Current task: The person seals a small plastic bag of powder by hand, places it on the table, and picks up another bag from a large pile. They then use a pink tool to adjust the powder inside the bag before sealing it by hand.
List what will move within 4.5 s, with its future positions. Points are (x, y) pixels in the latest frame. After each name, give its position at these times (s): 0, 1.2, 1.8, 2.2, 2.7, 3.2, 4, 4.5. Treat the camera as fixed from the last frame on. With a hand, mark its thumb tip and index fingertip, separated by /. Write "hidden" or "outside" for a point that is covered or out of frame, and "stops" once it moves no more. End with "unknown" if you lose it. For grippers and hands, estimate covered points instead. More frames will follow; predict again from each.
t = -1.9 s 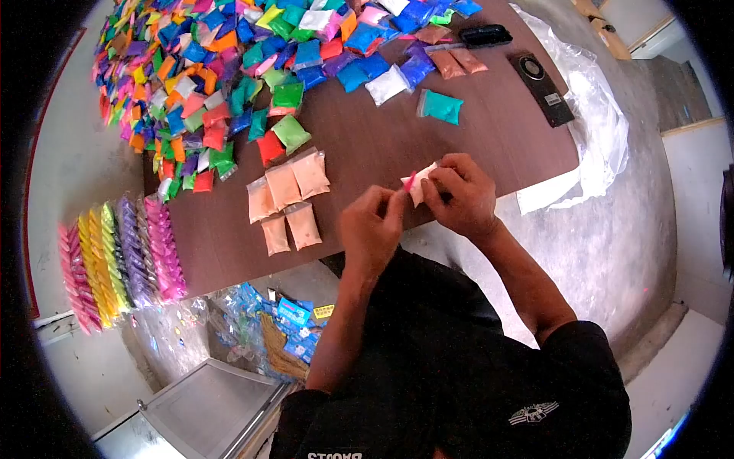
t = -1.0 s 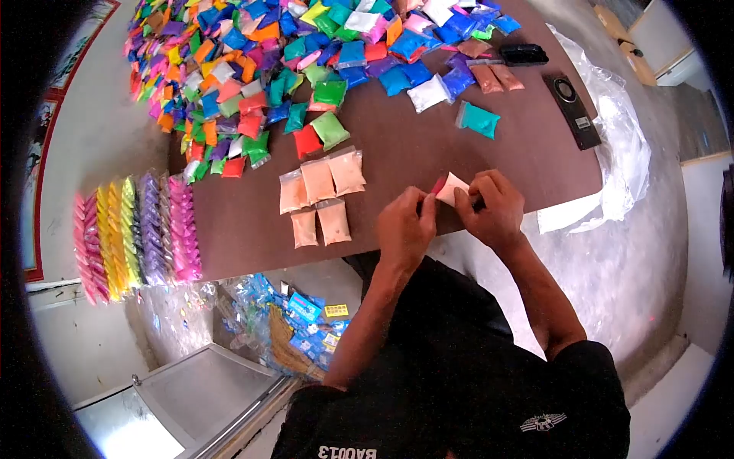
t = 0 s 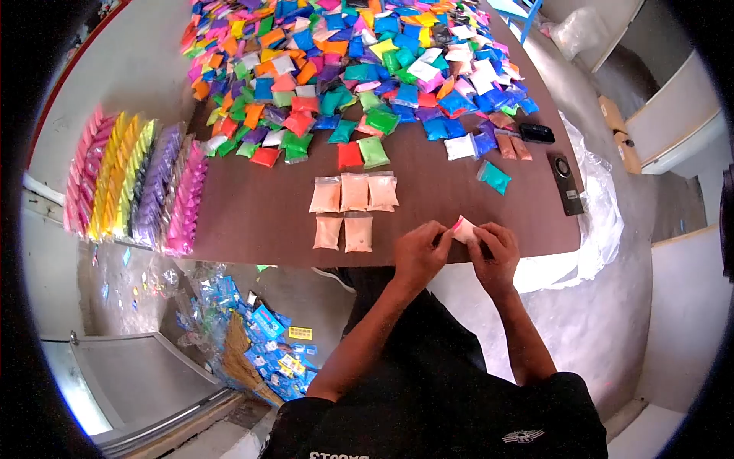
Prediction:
pink plastic tool: (454, 227) (454, 218) (452, 216) (466, 233) (472, 241) (465, 233) (461, 235) (445, 225)
left hand: (450, 233)/(444, 232) (454, 219)/(444, 222) (450, 218)/(440, 223) (461, 238)/(452, 240) (469, 247)/(461, 247) (460, 239)/(453, 241) (455, 241)/(448, 242) (439, 232)/(432, 235)

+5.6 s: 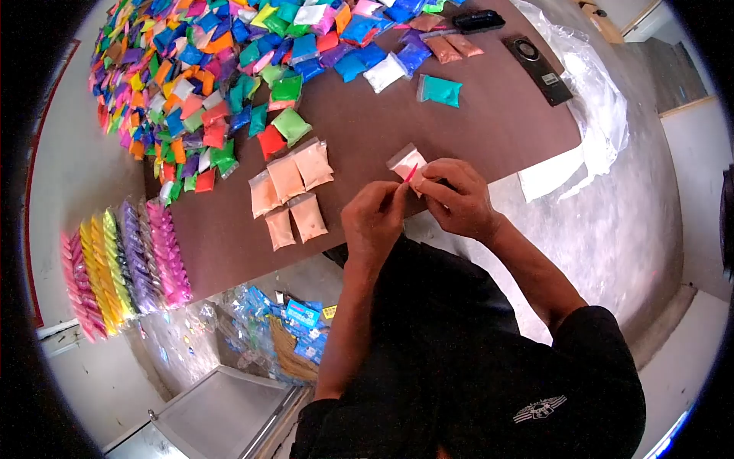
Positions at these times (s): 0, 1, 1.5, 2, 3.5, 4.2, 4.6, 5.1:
pink plastic tool: (409, 177) (402, 154) (415, 156) (418, 172) (402, 170) (391, 167) (395, 170) (409, 173)
left hand: (401, 185)/(396, 186) (395, 163)/(386, 169) (407, 158)/(395, 163) (408, 178)/(399, 180) (395, 178)/(386, 183) (387, 179)/(383, 185) (391, 178)/(384, 186) (404, 183)/(397, 191)
right hand: (428, 193)/(419, 184) (427, 193)/(422, 184) (427, 192)/(421, 183) (425, 192)/(421, 183) (421, 190)/(420, 182) (424, 176)/(418, 160) (415, 174)/(419, 159) (421, 169)/(425, 161)

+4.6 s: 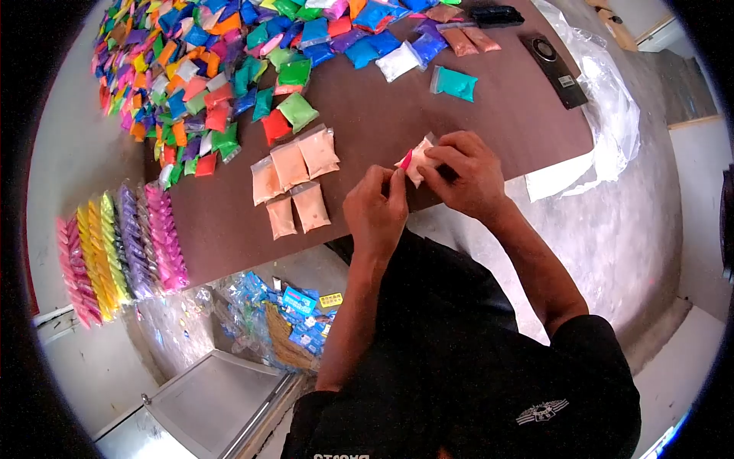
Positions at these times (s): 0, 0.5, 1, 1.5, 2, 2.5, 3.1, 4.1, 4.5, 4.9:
pink plastic tool: (405, 163) (419, 167) (409, 163) (397, 162) (404, 158) (410, 164) (418, 161) (418, 145) (401, 142) (412, 144)
left hand: (399, 171)/(392, 179) (413, 177)/(405, 185) (405, 172)/(398, 182) (394, 174)/(388, 183) (399, 166)/(392, 177) (407, 173)/(398, 180) (414, 171)/(406, 178) (408, 151)/(399, 164) (397, 147)/(384, 156) (407, 149)/(395, 159)

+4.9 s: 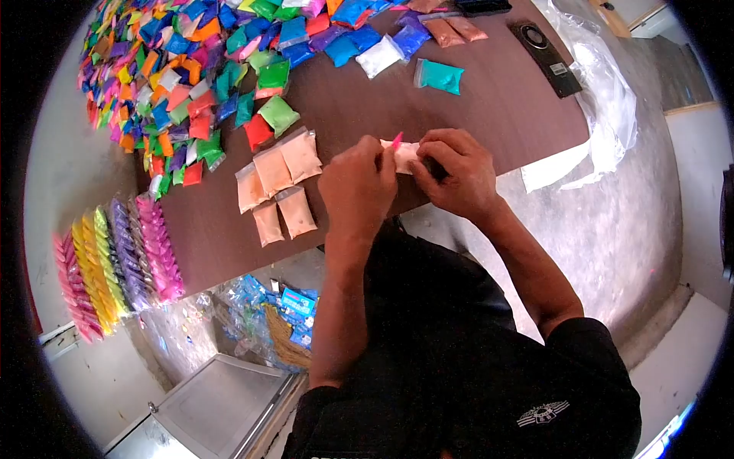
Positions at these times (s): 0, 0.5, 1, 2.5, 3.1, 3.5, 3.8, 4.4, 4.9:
pink plastic tool: (396, 143) (401, 147) (392, 145) (391, 164) (392, 164) (398, 160) (377, 159) (356, 163) (207, 230)
left hand: (390, 148)/(378, 160) (399, 153)/(384, 162) (385, 154)/(376, 164) (391, 176)/(382, 185) (388, 177)/(380, 184) (396, 172)/(387, 180) (376, 170)/(369, 181) (354, 178)/(348, 190) (209, 241)/(214, 249)

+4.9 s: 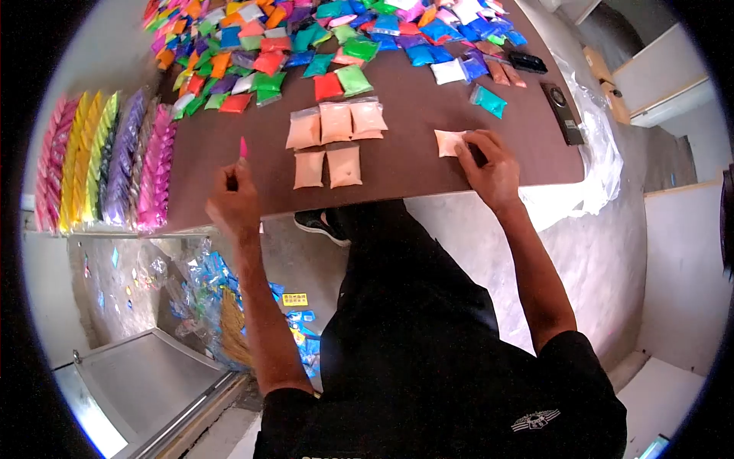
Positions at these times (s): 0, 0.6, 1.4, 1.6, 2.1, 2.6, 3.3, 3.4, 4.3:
small peach powder bag: (452, 143) (382, 164) (376, 162) stops
white powder bag: hidden hidden hidden hidden outside outside outside outside (309, 33)
white powder bag: hidden hidden hidden hidden outside outside outside outside (323, 10)
left hand: (240, 162)/(239, 174) (232, 161)/(229, 165) (233, 160)/(231, 164) (238, 161)/(235, 165) stops
right hand: (461, 146)/(467, 140) (396, 164)/(389, 159) (401, 158)/(392, 150) (416, 153)/(412, 143) (416, 132)/(416, 127) (415, 118)/(414, 113) (432, 6)/outside (415, 3)/outside (317, 45)/(316, 21)

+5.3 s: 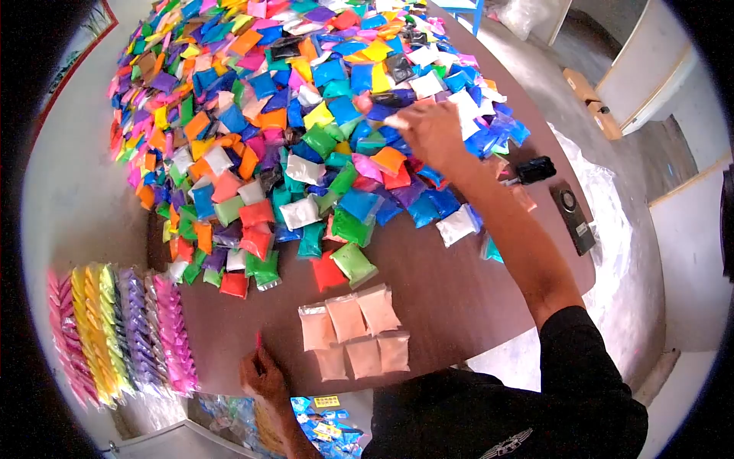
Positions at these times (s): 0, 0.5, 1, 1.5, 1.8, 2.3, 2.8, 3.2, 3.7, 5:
pink plastic tool: (259, 341) (257, 346) (269, 347) (271, 367) stops
small peach powder bag: (396, 120) (430, 226) (462, 329) (436, 397) (428, 410) (416, 409) (412, 415) (422, 411) (411, 419) (414, 413)
left hand: (259, 350)/(259, 353) (259, 349)/(259, 353) (270, 354)/(262, 356) (422, 405)/(411, 394) (424, 417)/(419, 408) (411, 416)/(408, 411) (408, 422)/(409, 417) (413, 417)/(413, 412) (403, 417)/(409, 415) (413, 416)/(412, 410)
right hand: (406, 129)/(395, 120) (434, 233)/(430, 216) (464, 334)/(461, 321) (434, 405)/(430, 393) (430, 420)/(428, 396) (420, 413)/(417, 407) (417, 418)/(413, 412) (423, 411)/(419, 409) (410, 424)/(410, 407) (416, 410)/(414, 405)

